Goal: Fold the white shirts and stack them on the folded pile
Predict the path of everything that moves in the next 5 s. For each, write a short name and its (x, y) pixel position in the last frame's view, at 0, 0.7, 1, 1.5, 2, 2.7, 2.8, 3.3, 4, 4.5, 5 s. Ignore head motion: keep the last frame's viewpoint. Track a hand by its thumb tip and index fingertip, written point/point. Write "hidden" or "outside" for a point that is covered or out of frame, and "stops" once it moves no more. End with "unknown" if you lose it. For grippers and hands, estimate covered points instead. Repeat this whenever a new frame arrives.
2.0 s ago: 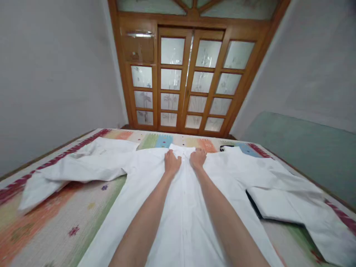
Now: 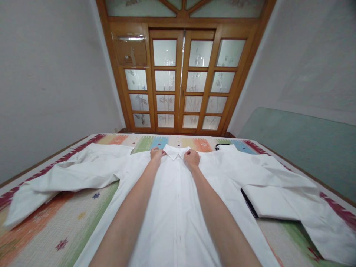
white long-sleeved button-up shirt: (178, 200) (175, 201) (178, 203) (177, 206) (178, 210) (180, 211) (180, 209) (178, 208) (179, 205) stops
left hand: (163, 150)/(159, 146) (169, 171)/(168, 163) (171, 178)/(170, 169) (172, 182)/(171, 172) (173, 182)/(171, 172) (171, 181)/(171, 172) (171, 181)/(171, 172) (176, 174)/(178, 171) (176, 172)/(178, 173) (176, 172)/(179, 172) (176, 172)/(176, 170)
right hand: (188, 154)/(185, 155) (179, 158)/(182, 159) (177, 159)/(182, 160) (178, 158)/(181, 160) (176, 171)/(175, 164) (178, 175)/(179, 174) (177, 176)/(179, 173) (181, 171)/(181, 172) stops

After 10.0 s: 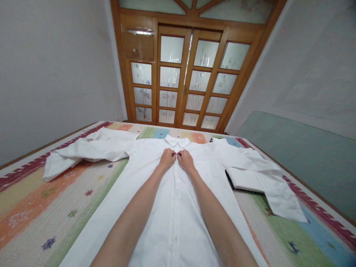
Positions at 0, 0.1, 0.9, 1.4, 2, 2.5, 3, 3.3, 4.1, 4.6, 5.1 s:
white long-sleeved button-up shirt: (175, 182) (176, 181) (176, 182) (177, 180) (176, 185) (174, 191) (176, 195) (175, 195) (174, 191) stops
left hand: (174, 155)/(176, 155) (174, 156)/(175, 157) (181, 177)/(177, 166) (181, 178)/(178, 166) (175, 171)/(176, 163) (172, 170)/(173, 164) (172, 169)/(174, 164) (172, 170)/(175, 166) (169, 172)/(176, 172) (175, 174)/(176, 174) (175, 173)/(176, 174)
right hand: (179, 155)/(177, 156) (180, 155)/(178, 156) (177, 155)/(176, 150) (174, 152)/(174, 148) (176, 160)/(175, 154) (176, 229)/(173, 199) outside outside (176, 172)/(177, 175) stops

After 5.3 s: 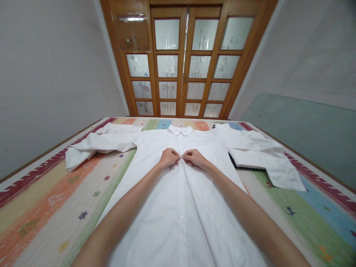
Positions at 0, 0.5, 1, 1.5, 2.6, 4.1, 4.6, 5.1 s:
left hand: (180, 158)/(180, 158) (184, 157)/(180, 160) (179, 159)/(180, 162) (179, 158)/(178, 157) (177, 175)/(179, 176) (183, 178)/(178, 177) (182, 180)/(179, 177) (185, 178)/(180, 180)
right hand: (182, 157)/(184, 160) (183, 157)/(184, 160) (182, 158)/(183, 161) (182, 158)/(183, 159) (180, 184)/(184, 183) (181, 181)/(184, 181) (184, 180)/(183, 181) (185, 178)/(183, 180)

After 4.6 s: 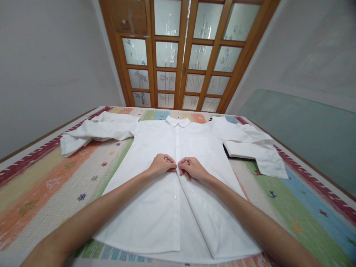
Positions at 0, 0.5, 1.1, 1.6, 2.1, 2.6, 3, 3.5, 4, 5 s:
left hand: (177, 167)/(174, 164) (180, 166)/(176, 167) (178, 166)/(176, 168) (175, 167)/(175, 169) (176, 166)/(175, 168) (176, 164)/(172, 162) (174, 166)/(171, 161) (175, 166)/(173, 165) (170, 186)/(174, 187) (173, 200)/(179, 200)

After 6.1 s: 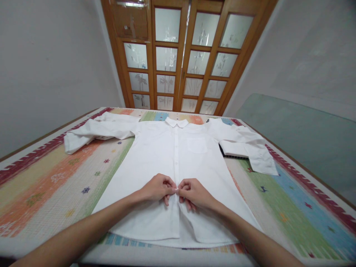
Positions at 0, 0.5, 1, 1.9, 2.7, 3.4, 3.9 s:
left hand: (178, 192)/(176, 193) (177, 192)/(174, 190) (178, 191)/(174, 195) (173, 192)/(172, 193) (172, 195)/(172, 196) (176, 167)/(177, 158) (167, 160)/(167, 150)
right hand: (175, 192)/(178, 194) (178, 191)/(178, 194) (178, 195)/(177, 194) (177, 191)/(179, 193) (178, 190)/(177, 191) (179, 198)/(174, 179) (198, 197)/(199, 172)

